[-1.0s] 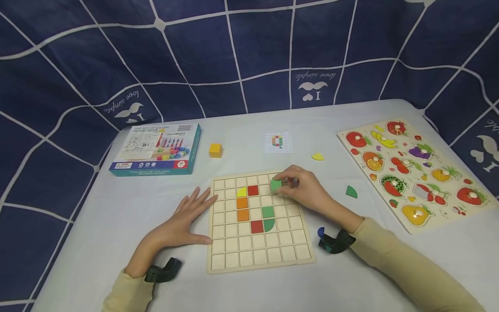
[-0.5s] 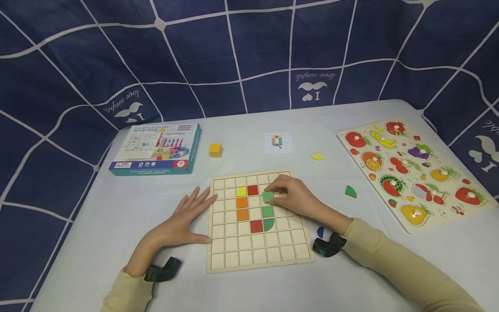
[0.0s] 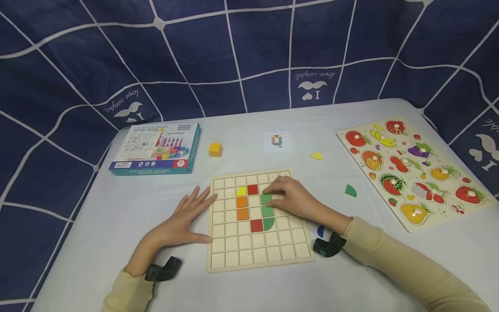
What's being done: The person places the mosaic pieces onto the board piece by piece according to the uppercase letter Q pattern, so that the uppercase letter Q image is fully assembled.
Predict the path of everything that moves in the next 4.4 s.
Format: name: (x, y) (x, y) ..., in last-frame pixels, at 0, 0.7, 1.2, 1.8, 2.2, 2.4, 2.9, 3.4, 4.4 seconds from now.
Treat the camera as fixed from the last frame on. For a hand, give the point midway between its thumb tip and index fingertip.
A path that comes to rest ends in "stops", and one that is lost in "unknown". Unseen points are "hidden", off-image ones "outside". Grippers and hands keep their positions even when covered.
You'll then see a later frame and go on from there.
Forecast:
green quarter-circle tile: (350, 191) (350, 190) (350, 189) (349, 190) (345, 188) (336, 184) (297, 179) (260, 197) (244, 220)
right hand: (262, 201) (310, 184) (349, 190) (348, 192) (345, 189) (336, 183) (296, 176) (257, 199) (241, 221)

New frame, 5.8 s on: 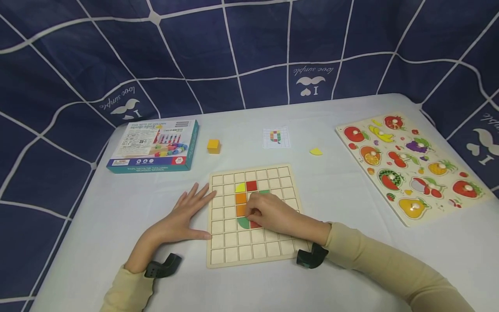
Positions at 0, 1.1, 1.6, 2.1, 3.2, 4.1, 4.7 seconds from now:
yellow quarter-circle tile: (316, 152) (316, 152) (316, 152) (315, 151) (310, 152) (283, 163) (266, 177)
right hand: (246, 220) (270, 176) (319, 145) (316, 150) (310, 151) (282, 161) (263, 173)

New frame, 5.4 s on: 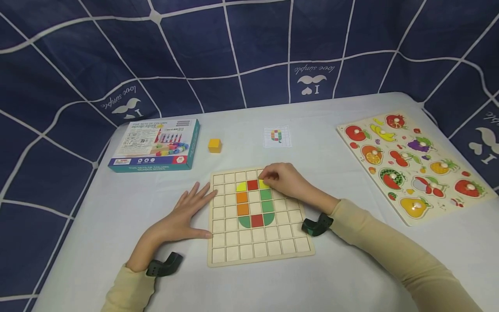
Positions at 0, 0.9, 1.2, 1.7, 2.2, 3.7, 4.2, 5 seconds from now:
blue semicircle tile: (320, 225) (320, 225) (320, 225) (320, 225) (319, 226) (270, 230) stops
right hand: (259, 181) (281, 179) (305, 200) (316, 229) (315, 231) (269, 235) (269, 240) (263, 186)

